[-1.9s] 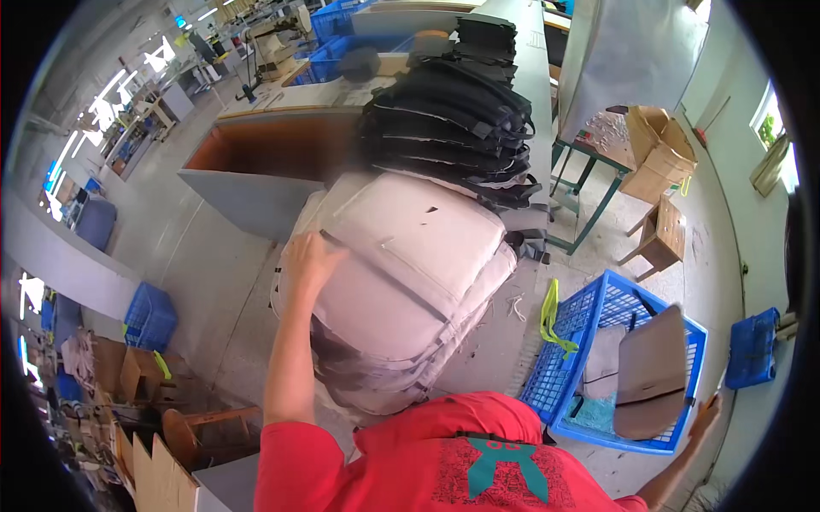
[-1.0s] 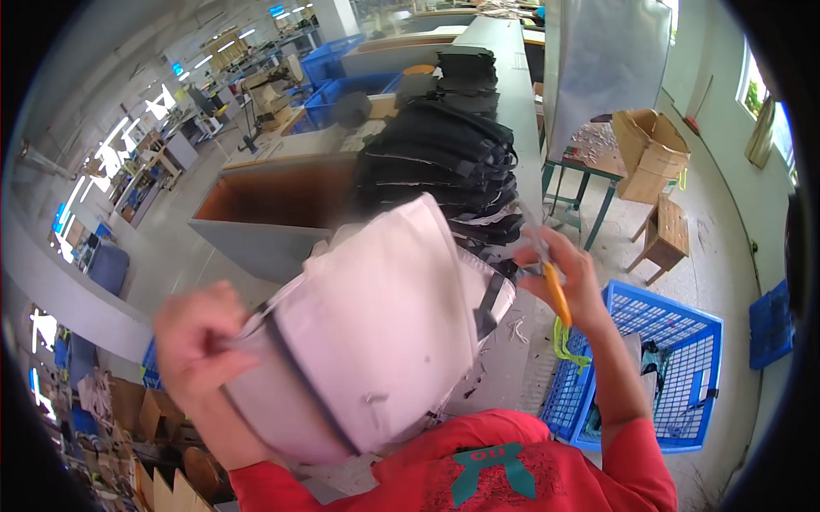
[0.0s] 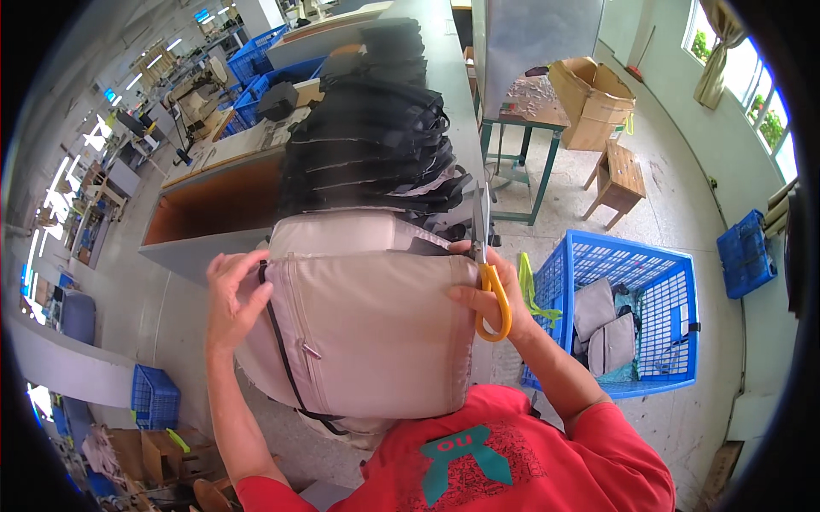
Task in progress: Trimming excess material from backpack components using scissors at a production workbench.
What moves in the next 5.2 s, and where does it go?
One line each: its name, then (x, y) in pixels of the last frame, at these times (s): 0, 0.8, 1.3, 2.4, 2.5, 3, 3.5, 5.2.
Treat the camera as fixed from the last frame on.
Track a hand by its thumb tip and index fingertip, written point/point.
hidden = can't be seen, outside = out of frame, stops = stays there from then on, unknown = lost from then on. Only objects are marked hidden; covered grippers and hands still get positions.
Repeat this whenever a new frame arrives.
scissors with orange and blue handles: (486, 266) (481, 268) (479, 306) (464, 258) (462, 254) (449, 252) (487, 246) (510, 277)
pink and black backpack panel: (361, 333) (358, 353) (348, 376) (348, 365) (350, 365) (347, 370) (348, 351) (374, 344)
left hand: (268, 286)/(264, 262) (284, 302)/(272, 296) (401, 327)/(399, 312) (362, 310)/(357, 307) (365, 313)/(359, 310) (332, 331)/(324, 302) (247, 320)/(214, 283) (259, 313)/(241, 302)
right hand: (448, 296)/(451, 252) (459, 295)/(442, 266) (443, 349)/(433, 299) (434, 298)/(428, 248) (435, 292)/(426, 250) (433, 291)/(421, 262) (453, 290)/(443, 250) (491, 310)/(488, 274)

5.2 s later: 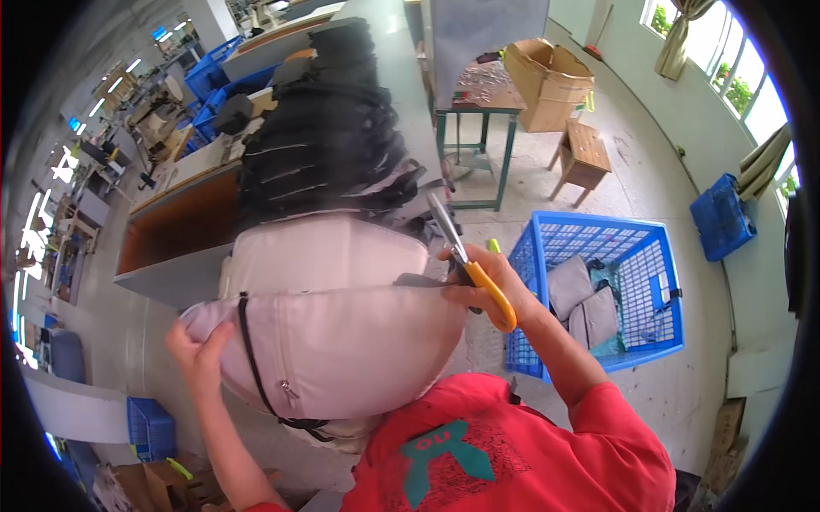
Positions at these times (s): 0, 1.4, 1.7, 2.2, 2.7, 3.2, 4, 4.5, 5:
scissors with orange and blue handles: (468, 265) (462, 273) (454, 272) (441, 273) (420, 269) (421, 275) (367, 278) (362, 282) (345, 284)
pink and black backpack panel: (336, 349) (327, 350) (326, 351) (324, 354) (320, 356) (318, 361) (315, 364) (318, 369) (312, 374)
left hand: (221, 332)/(203, 322) (212, 341)/(200, 327) (213, 344)/(201, 330) (215, 353)/(193, 332) (215, 355)/(203, 345) (218, 352)/(205, 343) (208, 362)/(195, 333) (209, 360)/(197, 332) (204, 368)/(205, 350)
right hand: (451, 301)/(444, 265) (466, 299)/(460, 261) (458, 301)/(452, 259) (448, 304)/(437, 269) (430, 301)/(413, 263) (424, 305)/(418, 270) (377, 296)/(361, 267) (376, 317)/(361, 271) (362, 317)/(337, 268)

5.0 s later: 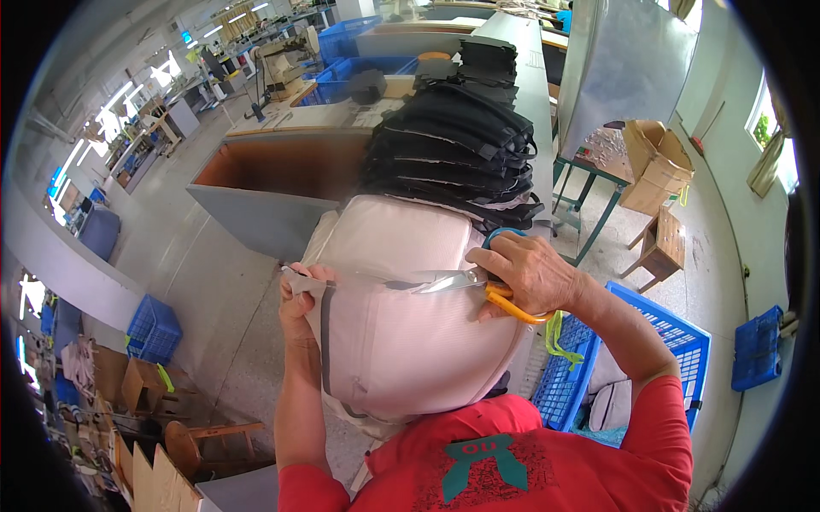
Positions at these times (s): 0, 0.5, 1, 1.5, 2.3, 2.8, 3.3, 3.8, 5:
scissors with orange and blue handles: (478, 278) (467, 281) (460, 284) (452, 292) (477, 284) (475, 300) (499, 284) (496, 297) (491, 268)
pink and black backpack panel: (410, 346) (409, 348) (407, 347) (404, 350) (418, 348) (423, 351) (430, 347) (438, 353) (438, 341)
left hand: (304, 299)/(307, 283) (302, 301)/(306, 295) (308, 297)/(311, 293) (317, 303)/(310, 287) (363, 314)/(345, 282) (388, 317)/(371, 293) (419, 307)/(415, 290) (433, 318)/(433, 301) (407, 302)/(400, 294)
right hand: (480, 311)/(477, 261) (476, 294)/(468, 268) (466, 297)/(459, 271) (457, 308)/(450, 274) (479, 334)/(474, 265) (476, 335)/(475, 286) (498, 317)/(496, 268) (497, 333)/(490, 280) (479, 302)/(471, 259)

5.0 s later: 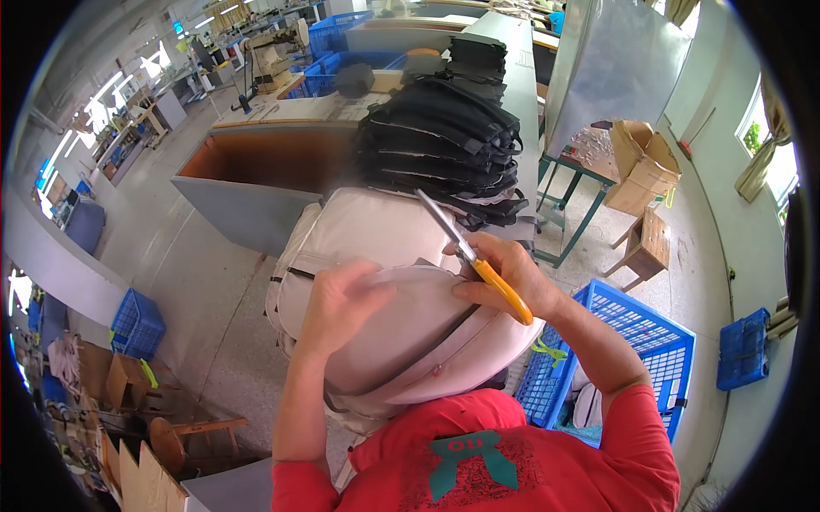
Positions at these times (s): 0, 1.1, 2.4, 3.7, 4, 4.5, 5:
scissors with orange and blue handles: (474, 260) (497, 287) (520, 290) (545, 310) (526, 286) (524, 298) (529, 299)
pink and black backpack panel: (420, 333) (427, 341) (436, 345) (401, 319) (434, 345) (431, 359) (435, 361)
left hand: (389, 293)/(382, 284) (393, 302)/(383, 294) (431, 309)/(418, 302) (344, 259)/(351, 251) (401, 304)/(412, 293) (414, 314)/(422, 299) (437, 312)/(425, 298)
right hand: (462, 294)/(454, 250) (501, 300)/(496, 278) (521, 314)/(530, 282) (531, 349)/(525, 293) (524, 340)/(519, 269) (527, 324)/(528, 291) (531, 326)/(535, 285)

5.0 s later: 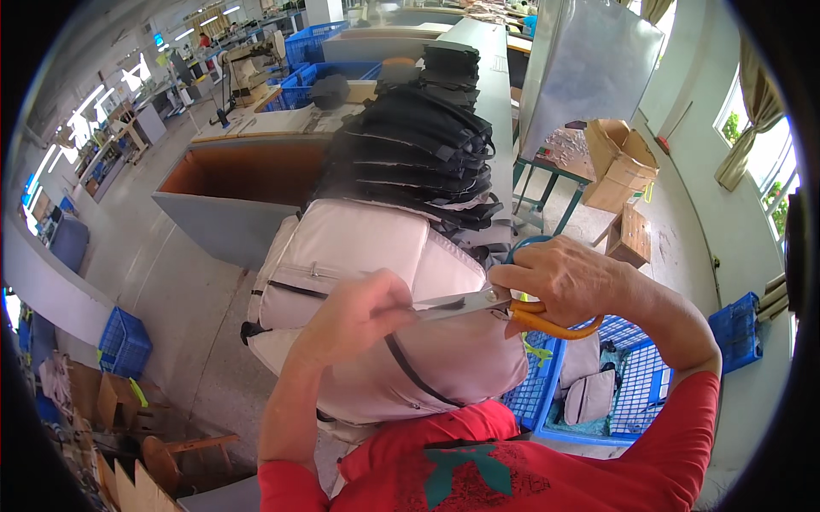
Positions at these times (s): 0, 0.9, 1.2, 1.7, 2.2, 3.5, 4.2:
scissors with orange and blue handles: (502, 300) (504, 270) (502, 272) (478, 295) (465, 303) (436, 323) (435, 328)
pink and black backpack panel: (413, 365) (404, 352) (402, 361) (403, 365) (391, 372) (387, 375) (385, 376)
left hand: (412, 317)/(399, 303) (331, 328)/(312, 302) (327, 359)/(309, 338) (341, 364)/(319, 348) (338, 365)/(321, 348) (346, 369)/(331, 341) (340, 369)/(332, 338)
right hand: (507, 326)/(508, 286) (493, 301)/(476, 265) (492, 307)/(480, 272) (490, 331)/(473, 283) (482, 332)/(474, 299) (451, 359)/(431, 314) (440, 354)/(438, 321)

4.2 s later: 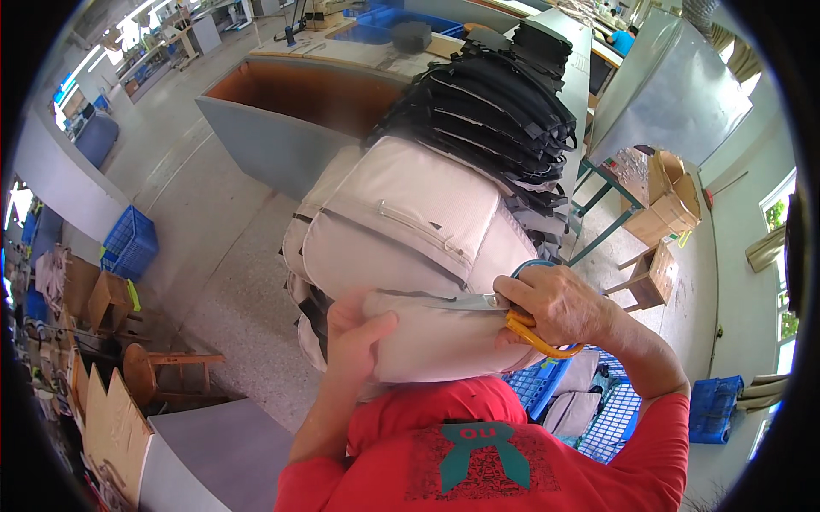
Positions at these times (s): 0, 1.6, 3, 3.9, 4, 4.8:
scissors with orange and blue handles: (502, 303) (487, 294) (693, 223) (537, 398) (538, 400) (548, 362)
pink and black backpack panel: (438, 342) (450, 343) (455, 122) (377, 335) (380, 339) (407, 338)
left hand: (390, 323)/(390, 287) (438, 317)/(431, 293) unknown
right hand: (499, 331)/(507, 297) (496, 310)/(488, 270) (638, 187)/(692, 155) (527, 383)/(523, 367) (528, 385)/(524, 364) (537, 349)/(546, 324)

